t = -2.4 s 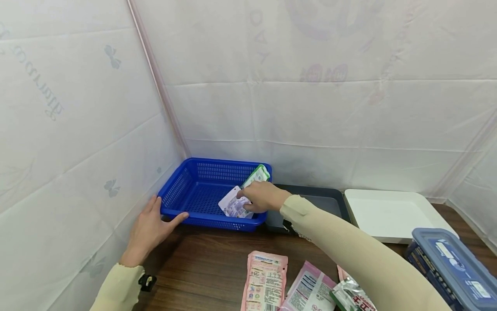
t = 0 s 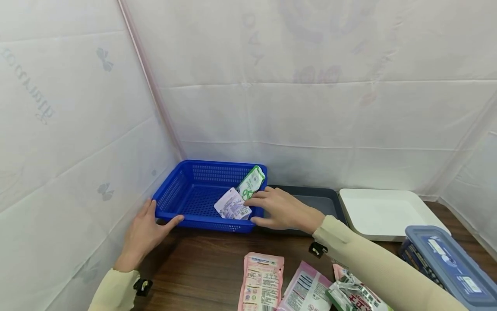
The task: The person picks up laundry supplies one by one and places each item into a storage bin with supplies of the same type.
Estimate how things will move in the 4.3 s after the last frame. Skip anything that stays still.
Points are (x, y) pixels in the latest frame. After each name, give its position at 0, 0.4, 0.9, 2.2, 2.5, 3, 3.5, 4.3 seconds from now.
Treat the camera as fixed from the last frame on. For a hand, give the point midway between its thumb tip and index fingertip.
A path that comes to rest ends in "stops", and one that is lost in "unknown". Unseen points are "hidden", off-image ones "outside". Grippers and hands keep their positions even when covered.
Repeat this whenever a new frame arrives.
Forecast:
right hand: (242, 214) (254, 214) (267, 223) (260, 249) (258, 254) (257, 258) (256, 262) (253, 269)

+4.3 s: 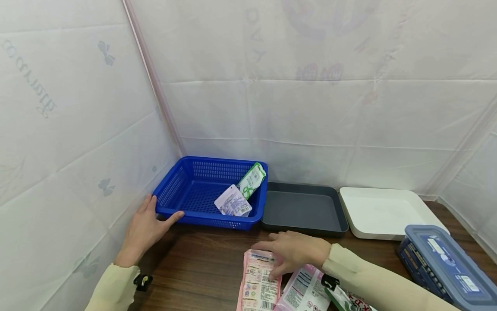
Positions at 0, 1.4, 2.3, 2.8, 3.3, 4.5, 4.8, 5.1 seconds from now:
right hand: (253, 266) (251, 269) (252, 270) (252, 270) (252, 269) (254, 258) (255, 256) (255, 254)

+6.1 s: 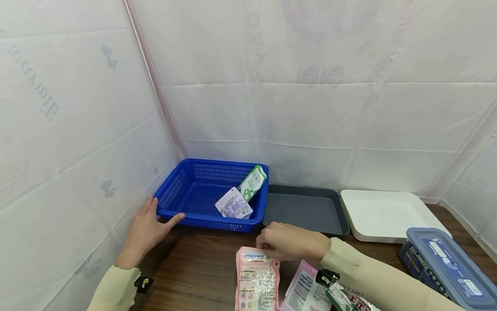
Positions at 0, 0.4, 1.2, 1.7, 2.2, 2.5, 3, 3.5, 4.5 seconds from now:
light pink detergent pouch: (257, 281) (255, 282) (251, 283) (249, 281) (246, 275) (246, 269) (247, 258) (246, 252) (234, 240)
right hand: (255, 255) (254, 255) (244, 254) (241, 253) (241, 250) (241, 246) (243, 235) (241, 229) (230, 214)

